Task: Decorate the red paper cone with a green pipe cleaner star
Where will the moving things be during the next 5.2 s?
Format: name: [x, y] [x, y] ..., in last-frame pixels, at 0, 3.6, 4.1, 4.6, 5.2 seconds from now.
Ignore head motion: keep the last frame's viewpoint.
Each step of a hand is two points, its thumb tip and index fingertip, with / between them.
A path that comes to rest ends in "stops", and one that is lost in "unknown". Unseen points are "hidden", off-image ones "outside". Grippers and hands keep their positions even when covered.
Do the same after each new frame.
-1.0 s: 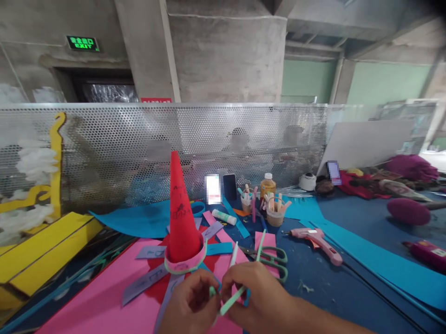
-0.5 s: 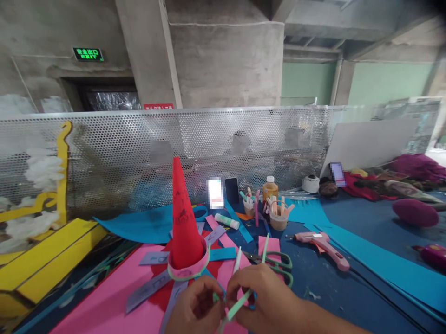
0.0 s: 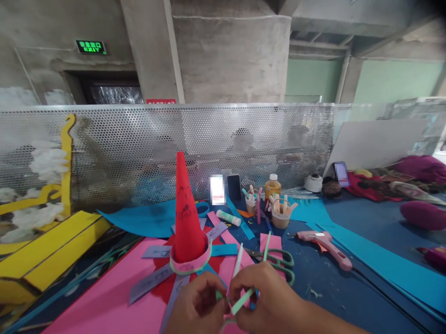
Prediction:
green pipe cleaner star: [232, 309] [228, 299] [227, 305] [226, 292] [226, 296]
right hand: [241, 314]/[230, 309] [238, 294]/[224, 292] [237, 297]/[224, 295] [240, 283]/[234, 285] [240, 277]/[234, 284]

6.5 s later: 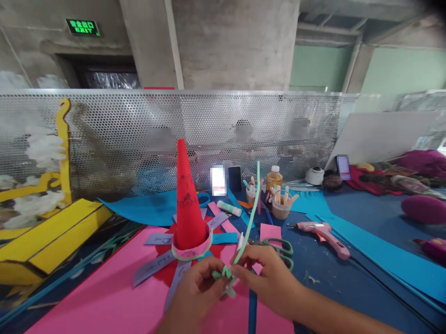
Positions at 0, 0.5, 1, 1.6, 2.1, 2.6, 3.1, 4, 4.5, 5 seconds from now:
green pipe cleaner star: [227, 276] [226, 278] [227, 277] [227, 276] [227, 276] [225, 276] [225, 279] [229, 262] [233, 257] [235, 258]
left hand: [232, 275]/[227, 277] [233, 279]/[227, 279] [233, 280]/[227, 276] [234, 282]/[229, 276] [234, 281]/[228, 277] [228, 275]/[228, 277] [230, 278]/[228, 281] [228, 283]/[233, 275] [230, 286]/[235, 262] [236, 304]/[237, 261]
right hand: [232, 268]/[234, 278] [234, 278]/[233, 281] [231, 265]/[234, 274] [228, 273]/[235, 271] [230, 268]/[236, 266] [229, 276]/[232, 280] [228, 282]/[234, 285] [237, 264]/[239, 273] [240, 258]/[242, 271] [244, 260]/[240, 269]

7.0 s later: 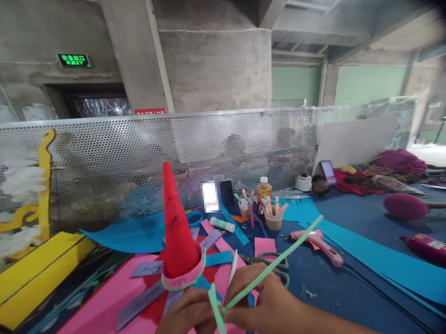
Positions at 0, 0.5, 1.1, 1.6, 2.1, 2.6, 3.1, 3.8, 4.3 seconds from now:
green pipe cleaner star: [219, 310] [220, 299] [199, 276] [212, 285] [220, 305] [220, 303] [219, 301] [217, 304] [218, 305]
right hand: [221, 321]/[225, 314] [220, 303]/[225, 307] [238, 273]/[240, 288] [229, 297]/[221, 296] [224, 314]/[214, 316] [226, 300]/[224, 305] [224, 302]/[224, 306] [221, 300]/[226, 306] [221, 301]/[226, 306]

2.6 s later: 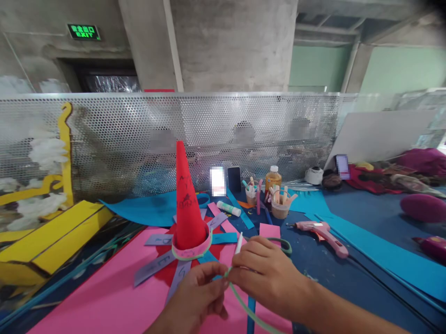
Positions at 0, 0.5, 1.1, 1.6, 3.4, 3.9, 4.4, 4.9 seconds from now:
green pipe cleaner star: [227, 276] [226, 274] [223, 277] [224, 278] [232, 272] [229, 276] [224, 292] [222, 275]
right hand: [233, 275]/[231, 278] [231, 275]/[231, 279] [229, 274]/[233, 279] [228, 274]/[232, 280] [243, 282]/[241, 285] [242, 294]/[237, 298] [242, 308]/[236, 315] [237, 281]/[230, 286]

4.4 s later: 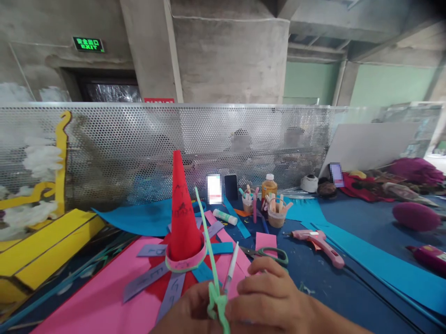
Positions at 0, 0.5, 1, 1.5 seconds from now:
green pipe cleaner star: [218, 302] [217, 285] stops
right hand: [236, 319]/[229, 327] [231, 291]/[225, 296] [234, 287]/[229, 290] [220, 288]/[226, 294]

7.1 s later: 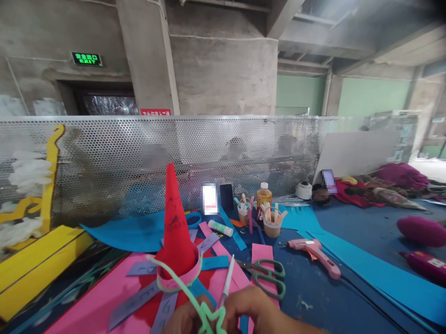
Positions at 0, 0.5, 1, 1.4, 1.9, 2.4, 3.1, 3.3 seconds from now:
green pipe cleaner star: hidden [212, 314] [211, 311] [211, 296] [225, 323] [219, 312] [200, 292] [205, 295]

